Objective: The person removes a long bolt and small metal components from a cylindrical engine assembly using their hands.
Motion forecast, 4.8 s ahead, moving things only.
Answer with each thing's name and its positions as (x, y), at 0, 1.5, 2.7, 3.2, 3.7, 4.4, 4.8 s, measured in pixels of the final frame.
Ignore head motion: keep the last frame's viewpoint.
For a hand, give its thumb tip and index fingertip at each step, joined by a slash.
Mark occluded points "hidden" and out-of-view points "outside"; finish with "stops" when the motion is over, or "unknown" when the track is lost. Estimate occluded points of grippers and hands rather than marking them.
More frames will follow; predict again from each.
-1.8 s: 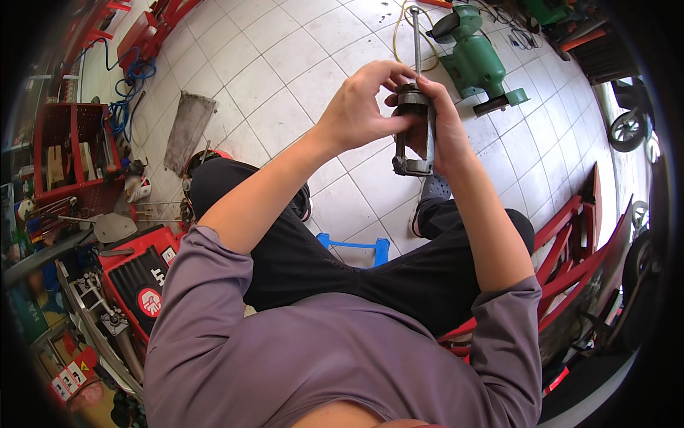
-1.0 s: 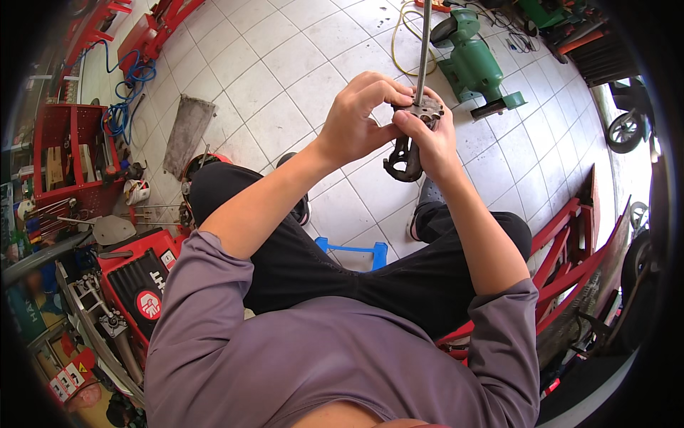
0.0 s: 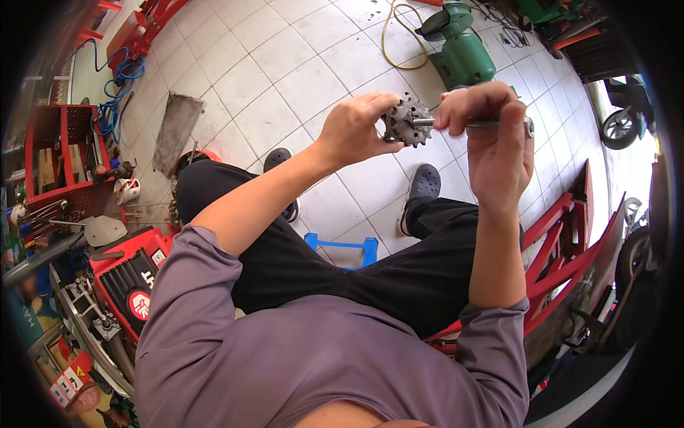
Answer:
cylindrical metal assembly with toothed top: (407, 122) (400, 150) (374, 158) (361, 168) (366, 155) stops
long steel bolt: (470, 123) (425, 138) (381, 153) (376, 158) (371, 158) (374, 163) (366, 163)
left hand: (400, 144)/(399, 104) (414, 181)/(413, 122) (377, 162)/(382, 162) (337, 141)/(344, 152) (335, 133)/(350, 138) (378, 176)/(365, 147) (377, 175)/(362, 153)
right hand: (520, 111)/(458, 101) (425, 109)/(455, 129) (379, 145)/(397, 151) (375, 146)/(393, 152) (372, 158)/(389, 161) (369, 151)/(387, 153) (365, 158)/(382, 157)

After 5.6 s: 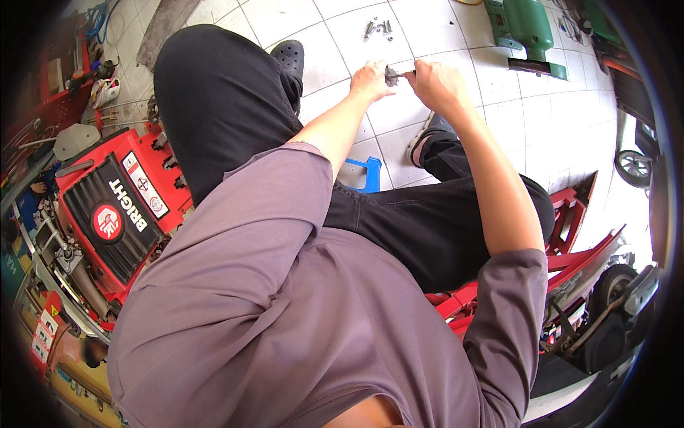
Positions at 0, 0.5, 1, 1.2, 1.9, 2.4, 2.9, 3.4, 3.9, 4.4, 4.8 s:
right hand: (401, 75)/(419, 72) (404, 77)/(413, 72) (409, 77)/(411, 68) (401, 76)/(401, 69) (408, 73)/(406, 68) (412, 69)/(416, 66) (408, 72)/(419, 70) (407, 70)/(406, 63) (416, 65)/(415, 63) (407, 59)/(424, 64) (418, 64)/(417, 59)

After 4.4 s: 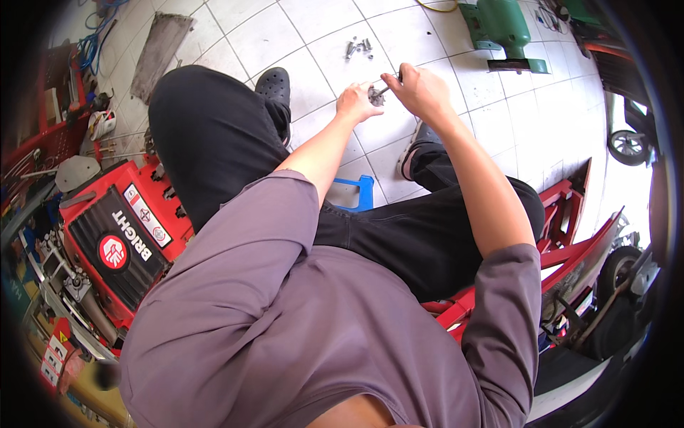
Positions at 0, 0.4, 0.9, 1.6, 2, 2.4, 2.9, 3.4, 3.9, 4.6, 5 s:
right hand: (386, 77)/(402, 79) (396, 81)/(395, 76) (389, 81)/(397, 75) (397, 83)/(402, 81) (389, 81)/(394, 75) (393, 83)/(400, 69) (393, 72)/(406, 70) (391, 83)/(391, 74) (400, 78)/(392, 76) (389, 82)/(390, 75) (390, 80)/(387, 78)

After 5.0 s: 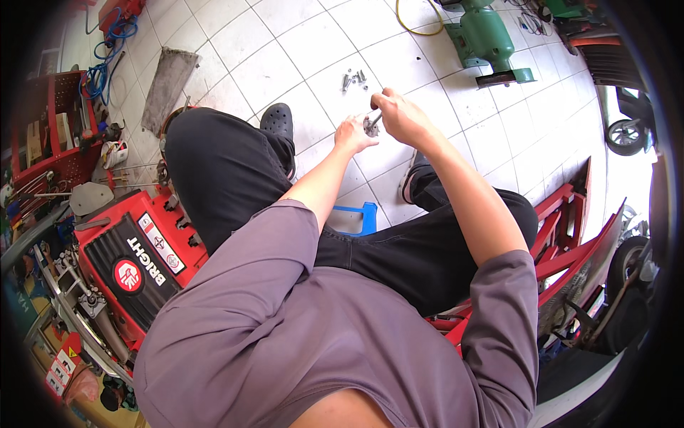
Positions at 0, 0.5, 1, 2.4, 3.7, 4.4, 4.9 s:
long steel bolt: (378, 118) (379, 116) (378, 116) (380, 116) (374, 116) (398, 113) (403, 90)
left hand: (377, 143)/(366, 120) (376, 142)/(366, 121) (375, 143)/(366, 122) (374, 141)/(365, 120) (359, 108)/(356, 110) (344, 101)/(350, 104) (377, 70)/(401, 98)
right hand: (383, 110)/(380, 108) (388, 111)/(392, 106) (387, 106)/(385, 104) (382, 113)/(384, 109) (387, 125)/(378, 119) (401, 101)/(403, 95) (405, 76)/(410, 75)

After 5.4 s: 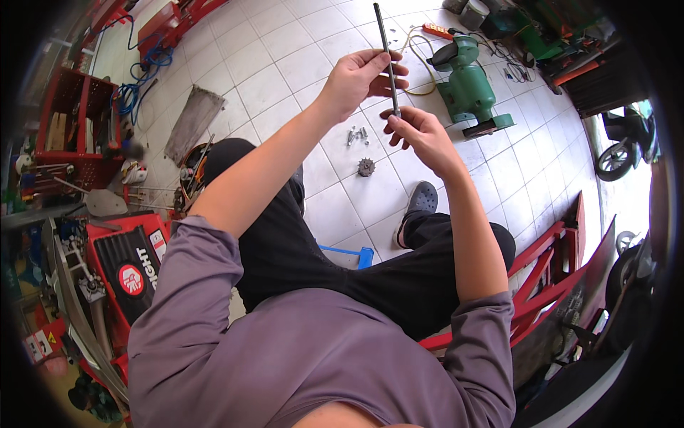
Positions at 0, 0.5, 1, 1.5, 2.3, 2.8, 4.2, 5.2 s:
long steel bolt: (388, 60) (378, 66) (394, 57) (375, 70) (384, 58) (359, 91) (384, 116) (386, 95)
left hand: (383, 54)/(399, 59) (338, 36)/(361, 41) (318, 32)/(354, 34) (315, 30)/(361, 35) (392, 97)/(402, 97) (387, 111)/(392, 103) (394, 121)/(399, 110) (382, 102)/(393, 91)
right hand: (388, 117)/(384, 123) (394, 109)/(392, 129) (404, 104)/(400, 121) (391, 116)/(390, 130) (397, 108)/(396, 116) (392, 115)/(402, 121) (401, 110)/(413, 117) (409, 101)/(413, 104)

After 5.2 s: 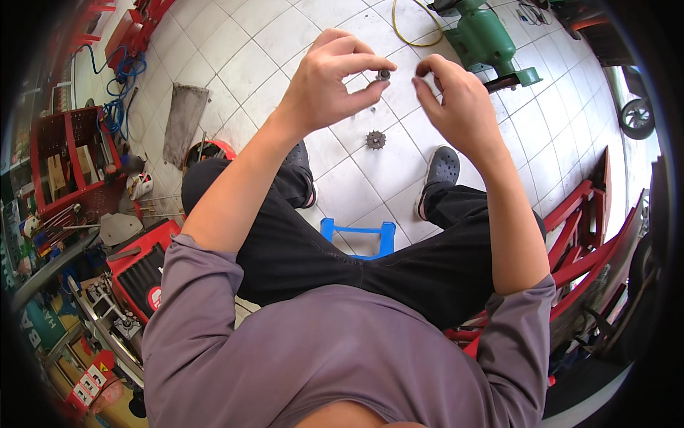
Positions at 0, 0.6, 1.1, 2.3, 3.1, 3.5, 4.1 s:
long steel bolt: (384, 75) (416, 106) (401, 96) (392, 138) (395, 113) (396, 128) (397, 132)
left hand: (380, 84)/(393, 70) (381, 95)/(401, 75) (379, 93)/(400, 81) (394, 104)/(382, 96) (392, 89)/(378, 86) (397, 97)/(377, 90) (396, 105)/(377, 98)
right hand: (416, 80)/(423, 81) (402, 87)/(384, 83) (396, 101)/(399, 97) (387, 112)/(395, 116) (386, 101)/(385, 95) (383, 105)/(383, 97) (384, 111)/(396, 116)

